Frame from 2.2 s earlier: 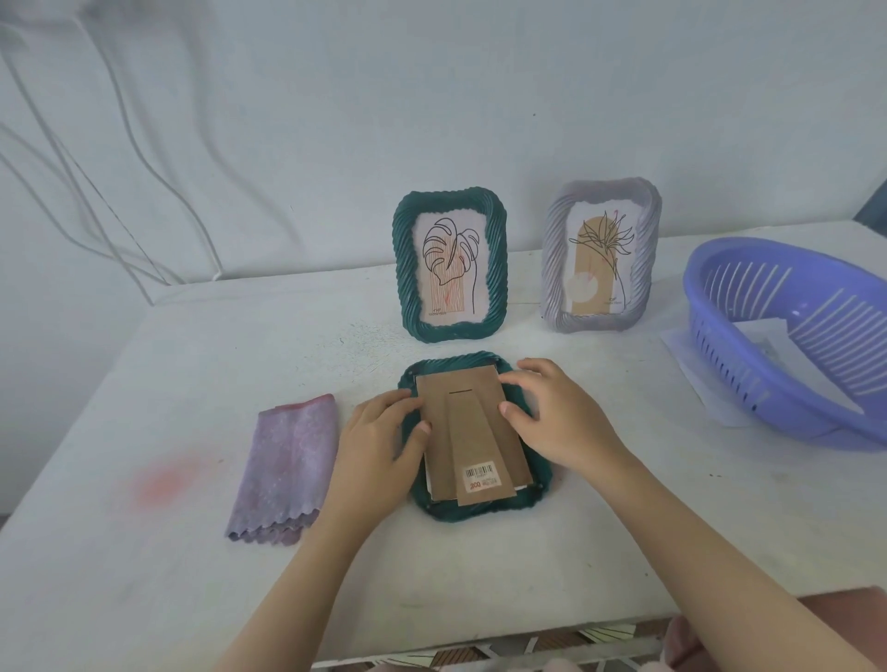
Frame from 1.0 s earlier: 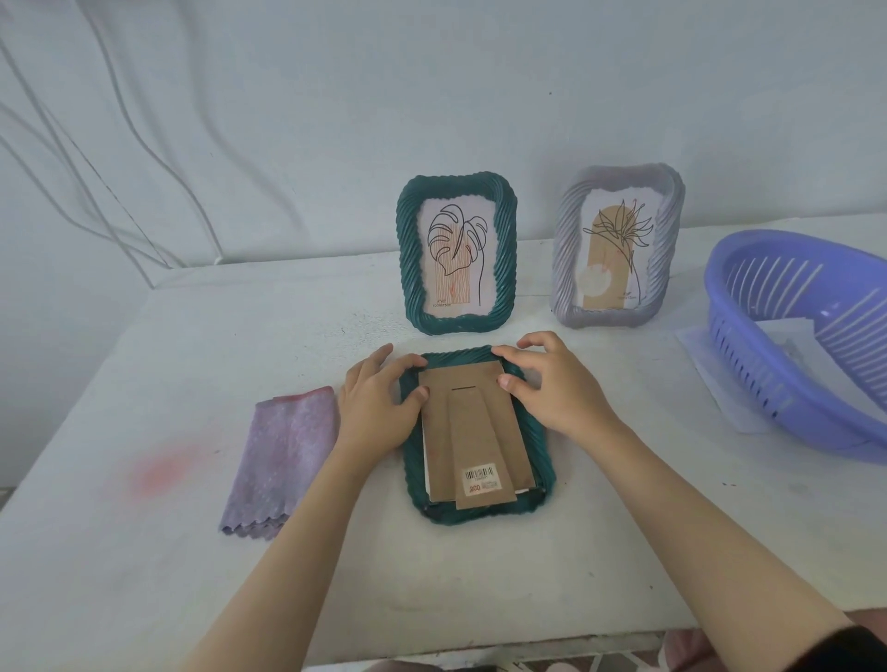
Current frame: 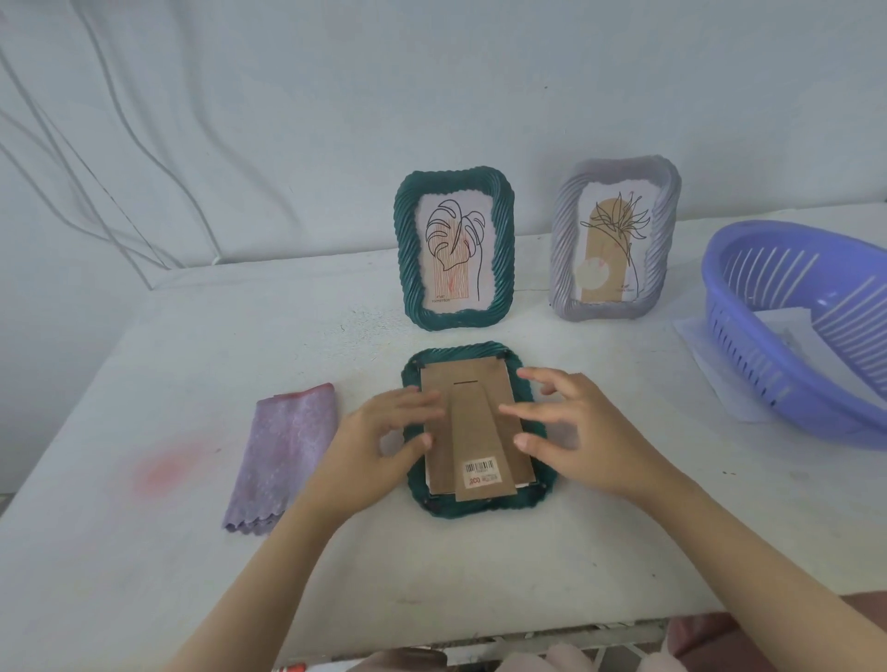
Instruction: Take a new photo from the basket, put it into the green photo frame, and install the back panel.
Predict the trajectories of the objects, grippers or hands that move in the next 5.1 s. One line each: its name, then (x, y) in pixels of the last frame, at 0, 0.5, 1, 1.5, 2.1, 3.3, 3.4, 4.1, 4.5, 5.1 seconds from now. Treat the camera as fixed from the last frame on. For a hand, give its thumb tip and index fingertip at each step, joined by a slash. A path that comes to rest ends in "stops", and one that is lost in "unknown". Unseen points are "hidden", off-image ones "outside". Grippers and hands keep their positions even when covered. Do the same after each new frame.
green photo frame with rose picture: (475, 430) (475, 430) (475, 430) (475, 430) (475, 407) (462, 438) (462, 438) (462, 438) (462, 438) (452, 440)
purple cloth: (284, 456) (284, 456) (284, 456) (284, 456) (284, 456) (304, 455) (301, 458) (428, 420) (462, 438) (434, 421)
left hand: (436, 436)/(449, 411) (450, 519)/(452, 432) (445, 504)/(445, 447) (442, 479)/(445, 448) (495, 387)/(457, 396) (277, 430)/(292, 391) (270, 438)/(293, 406) (391, 383)/(396, 356) (437, 513)/(399, 398) (436, 515)/(397, 403)
right hand: (512, 438)/(497, 406) (524, 496)/(500, 431) (525, 481)/(501, 428) (525, 466)/(506, 427) (598, 357)/(553, 336) (514, 434)/(506, 393) (514, 435)/(505, 392) (435, 407)/(452, 334) (472, 419)/(484, 351) (431, 444)/(411, 407)

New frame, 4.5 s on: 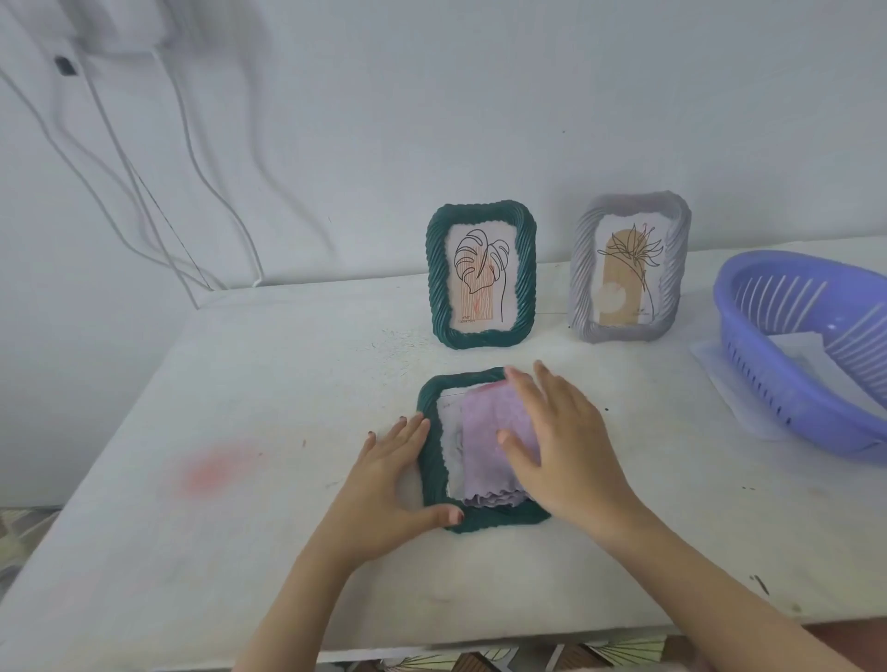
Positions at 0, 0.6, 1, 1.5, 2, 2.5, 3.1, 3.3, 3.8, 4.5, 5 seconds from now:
green photo frame with rose picture: (482, 449) (479, 448) (477, 448) (478, 450) (484, 453) (482, 451) (487, 454) (487, 454) (487, 450) (499, 455) (476, 413)
purple cloth: (492, 443) (465, 429) (498, 447) (484, 466) (468, 400) (498, 499) (508, 479) (485, 443) (326, 455) (306, 457) (306, 457)
left hand: (468, 514)/(430, 408) (468, 514)/(428, 412) (467, 517)/(430, 410) (467, 518)/(430, 411) (469, 517)/(432, 413) (467, 519)/(430, 411) (470, 486)/(440, 406) (460, 439)/(418, 369) (335, 456)/(321, 382) (446, 476)/(444, 407) (418, 422)/(396, 336)
right hand: (500, 427)/(510, 365) (460, 452)/(440, 417) (503, 463)/(473, 435) (487, 492)/(468, 484) (467, 420)/(452, 404) (492, 488)/(471, 474) (522, 438)/(521, 392) (498, 413)/(504, 371) (514, 426)/(522, 382) (543, 439)/(549, 379) (529, 423)/(551, 340)

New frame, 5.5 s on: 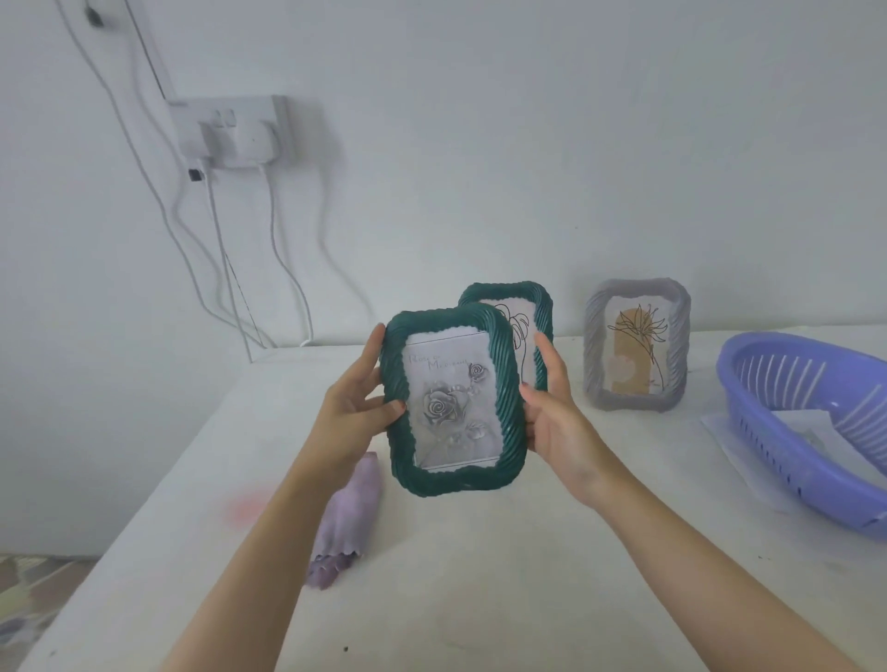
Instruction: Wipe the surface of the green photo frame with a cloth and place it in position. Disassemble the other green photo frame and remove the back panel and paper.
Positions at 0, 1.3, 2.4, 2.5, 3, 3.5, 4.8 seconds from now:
green photo frame with rose picture: (453, 400) (365, 338) stops
green photo frame: (510, 326) (510, 326) (503, 344) (505, 344) (511, 371) (519, 461) (523, 485)
brown cardboard back panel: hidden hidden hidden hidden (525, 360) (518, 457) (521, 482)
paper with monstera leaf drawing: (516, 330) (516, 330) (503, 344) (505, 344) hidden hidden hidden
left hand: (407, 408)/(387, 328) (326, 351)/(321, 290) (455, 379)/(457, 327) (454, 379)/(456, 326) (502, 341)/(479, 327) (458, 431)/(471, 394) (519, 507)/(481, 415)
right hand: (514, 384)/(530, 326) (396, 280)/(383, 281) (546, 371)/(552, 324) (552, 367)/(557, 322) (526, 391)/(519, 338) (554, 442)/(566, 395) (528, 490)/(546, 419)

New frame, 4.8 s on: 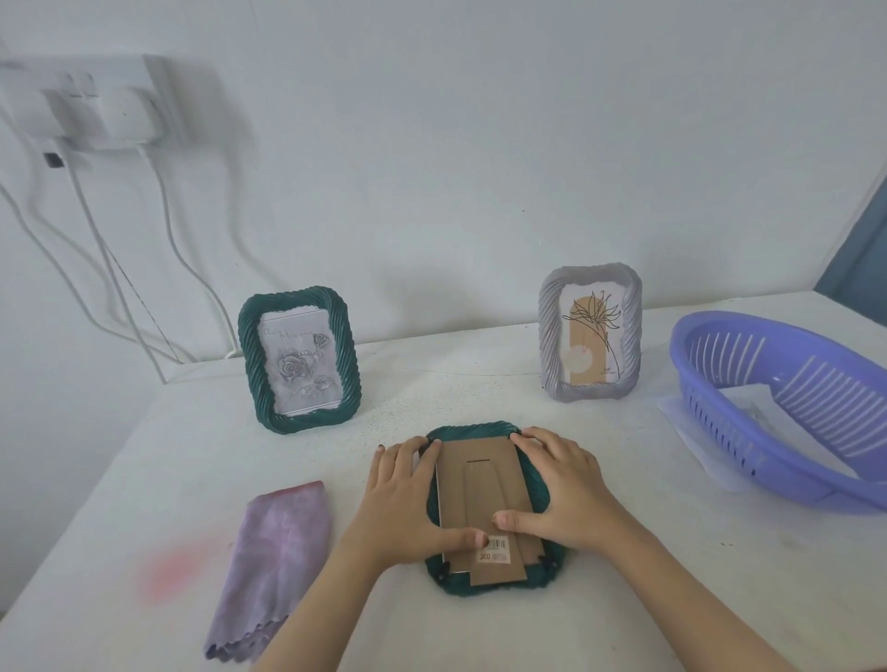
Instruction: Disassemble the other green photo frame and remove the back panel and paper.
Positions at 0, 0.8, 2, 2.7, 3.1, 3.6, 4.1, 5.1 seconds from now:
left hand: (489, 537)/(439, 428) (490, 534)/(443, 430) (468, 597)/(458, 545) (467, 594)/(470, 579) (485, 567)/(454, 481) (482, 567)/(450, 486) (480, 569)/(451, 487) (481, 569)/(448, 477)
right hand: (497, 516)/(509, 425) (489, 515)/(505, 421) (548, 591)/(539, 552) (549, 575)/(536, 559) (528, 509)/(520, 470) (520, 486)/(518, 455) (524, 473)/(517, 445) (520, 467)/(517, 460)

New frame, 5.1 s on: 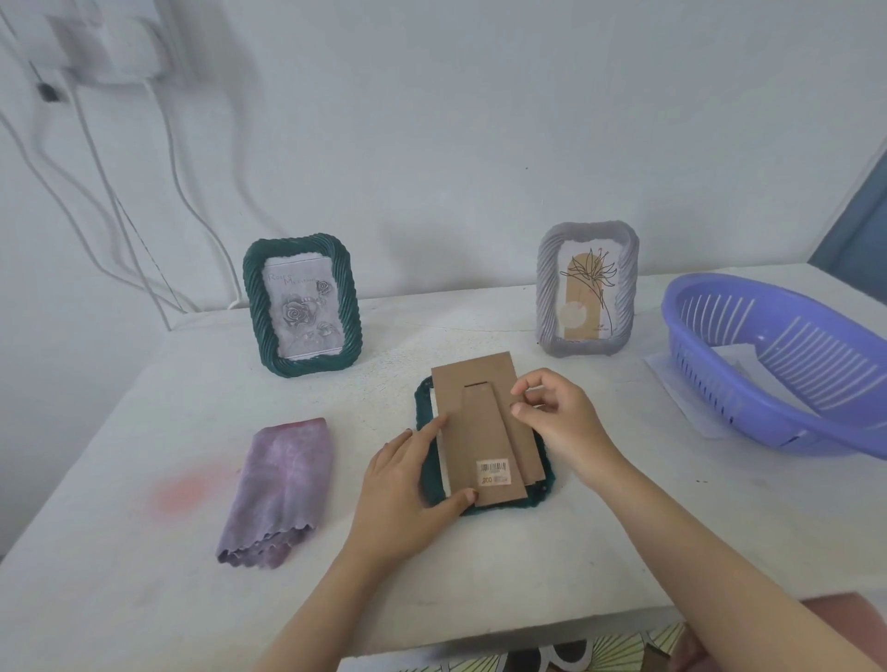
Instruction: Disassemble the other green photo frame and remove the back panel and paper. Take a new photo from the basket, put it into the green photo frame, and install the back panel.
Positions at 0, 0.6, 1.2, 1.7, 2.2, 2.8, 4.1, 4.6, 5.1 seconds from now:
brown cardboard back panel: (485, 427) (587, 431) (600, 434) stops
paper with monstera leaf drawing: hidden (481, 439) (480, 438) (495, 429) (558, 386) (647, 370) (699, 409) stops
left hand: (472, 491)/(444, 412) (475, 493)/(442, 422) (476, 496)/(443, 423) (476, 498)/(445, 425) (510, 400)/(516, 379) (612, 373)/(614, 356) (723, 358)/(715, 316) (724, 360)/(716, 326) (725, 361)/(720, 325)
right hand: (513, 406)/(510, 398) (622, 412)/(607, 398) (503, 441)/(509, 416) (529, 418)/(527, 402) (595, 387)/(583, 365) (794, 378)/(754, 362) (796, 354)/(774, 344) (815, 382)/(804, 365) (816, 391)/(818, 367)

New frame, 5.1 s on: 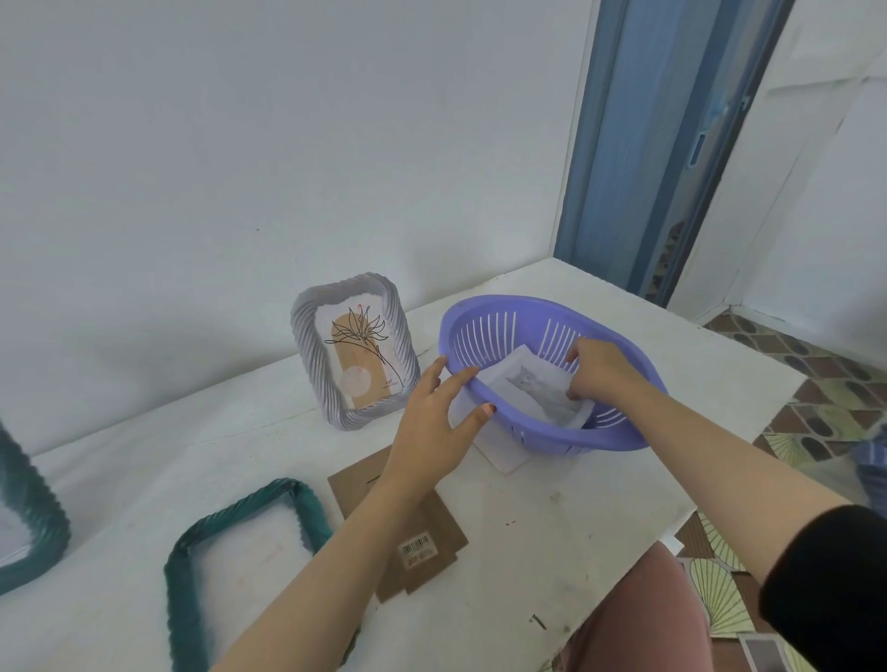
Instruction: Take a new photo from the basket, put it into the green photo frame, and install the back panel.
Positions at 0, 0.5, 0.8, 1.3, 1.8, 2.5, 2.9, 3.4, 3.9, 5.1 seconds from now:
brown cardboard back panel: (401, 522) (401, 522) (401, 522) (401, 522) (401, 522) (401, 522) (392, 519) (384, 508) (271, 575) (257, 592)
grey printed photo: (535, 388) (460, 353) (377, 430) (264, 582) (259, 600) stops
left hand: (492, 400)/(481, 362) (438, 354)/(432, 332) (334, 443)/(333, 417) (201, 603)/(211, 574) (214, 629)/(196, 579) (214, 648)/(192, 565) outside/(185, 590) outside/(215, 605) outside/(187, 593) outside/(185, 593)
right hand: (574, 388)/(571, 364) (494, 351)/(490, 317) (358, 472)/(370, 424) (306, 555)/(291, 531) (283, 574)/(282, 527) (340, 509)/(342, 474) (390, 526)/(412, 456) (364, 512)/(385, 462) (256, 571)/(296, 507) (307, 522)/(289, 505)

